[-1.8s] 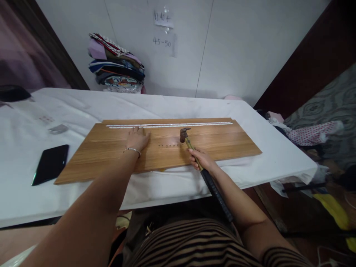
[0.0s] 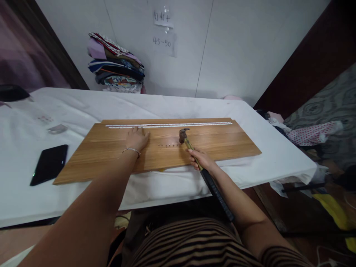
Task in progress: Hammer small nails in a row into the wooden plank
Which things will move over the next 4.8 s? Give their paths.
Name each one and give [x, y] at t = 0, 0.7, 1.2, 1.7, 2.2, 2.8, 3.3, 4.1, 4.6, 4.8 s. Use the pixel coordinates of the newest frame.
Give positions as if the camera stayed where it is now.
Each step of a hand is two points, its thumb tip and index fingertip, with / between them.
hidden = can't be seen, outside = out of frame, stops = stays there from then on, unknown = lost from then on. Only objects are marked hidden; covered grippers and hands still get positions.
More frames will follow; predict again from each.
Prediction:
left hand: [148, 132]/[144, 131] [148, 132]/[144, 131] [147, 132]/[144, 132] [147, 132]/[143, 132] [147, 132]/[143, 131] [148, 132]/[144, 132] [142, 125]/[144, 129] [121, 135]/[122, 137] [125, 145]/[130, 147] [118, 146]/[122, 147]

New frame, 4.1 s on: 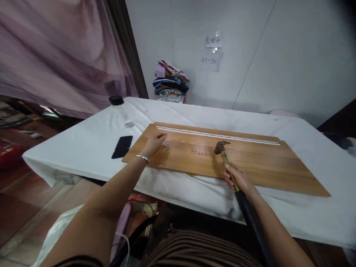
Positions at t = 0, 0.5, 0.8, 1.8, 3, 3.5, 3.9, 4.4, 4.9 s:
left hand: [167, 135]/[167, 136] [167, 143]/[170, 145] [162, 143]/[164, 144] [167, 140]/[166, 142] [165, 140]/[166, 140] [162, 140]/[164, 139] [163, 138]/[163, 137] [156, 139]/[158, 135] [162, 142]/[165, 142]

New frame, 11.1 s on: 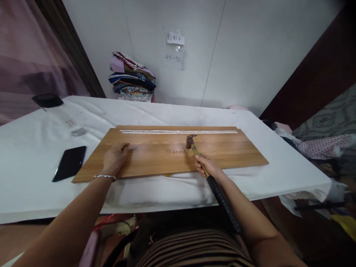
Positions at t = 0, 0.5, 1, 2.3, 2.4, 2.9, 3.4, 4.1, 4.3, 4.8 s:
small metal nail: [128, 145] [128, 146] [129, 146] [127, 143] [127, 143] [128, 145] [132, 147] [130, 148] [127, 147] [168, 150]
left hand: [127, 146]/[129, 145] [128, 147]/[130, 147] [129, 149]/[129, 147] [128, 146]/[127, 142] [129, 146]/[127, 142] [130, 148]/[129, 146] [132, 148]/[132, 147] [129, 148]/[130, 148] [126, 147]/[127, 148] [169, 149]/[169, 151]

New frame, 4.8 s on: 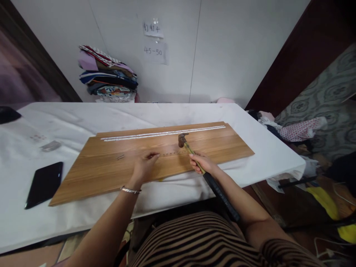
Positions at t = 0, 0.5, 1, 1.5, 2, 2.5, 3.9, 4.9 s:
claw hammer with yellow and black handle: [205, 173] [202, 175] [203, 175] [200, 174] [203, 176] [204, 174] [194, 175] [194, 173]
small metal nail: [157, 155] [148, 156] [150, 156] [151, 156] [152, 157] stops
left hand: [158, 154]/[159, 155] [149, 159]/[149, 155] [151, 159]/[151, 155] [151, 159]/[152, 156] [151, 159]/[152, 156] [153, 160]/[154, 161] [153, 160]/[154, 161] [153, 160]/[155, 158]
right hand: [186, 155]/[192, 158] [183, 157]/[186, 159] [184, 158]/[187, 160] [181, 159]/[183, 160] [184, 159]/[186, 160] [185, 158]/[187, 159] [173, 159]/[178, 160] [172, 160]/[176, 161]

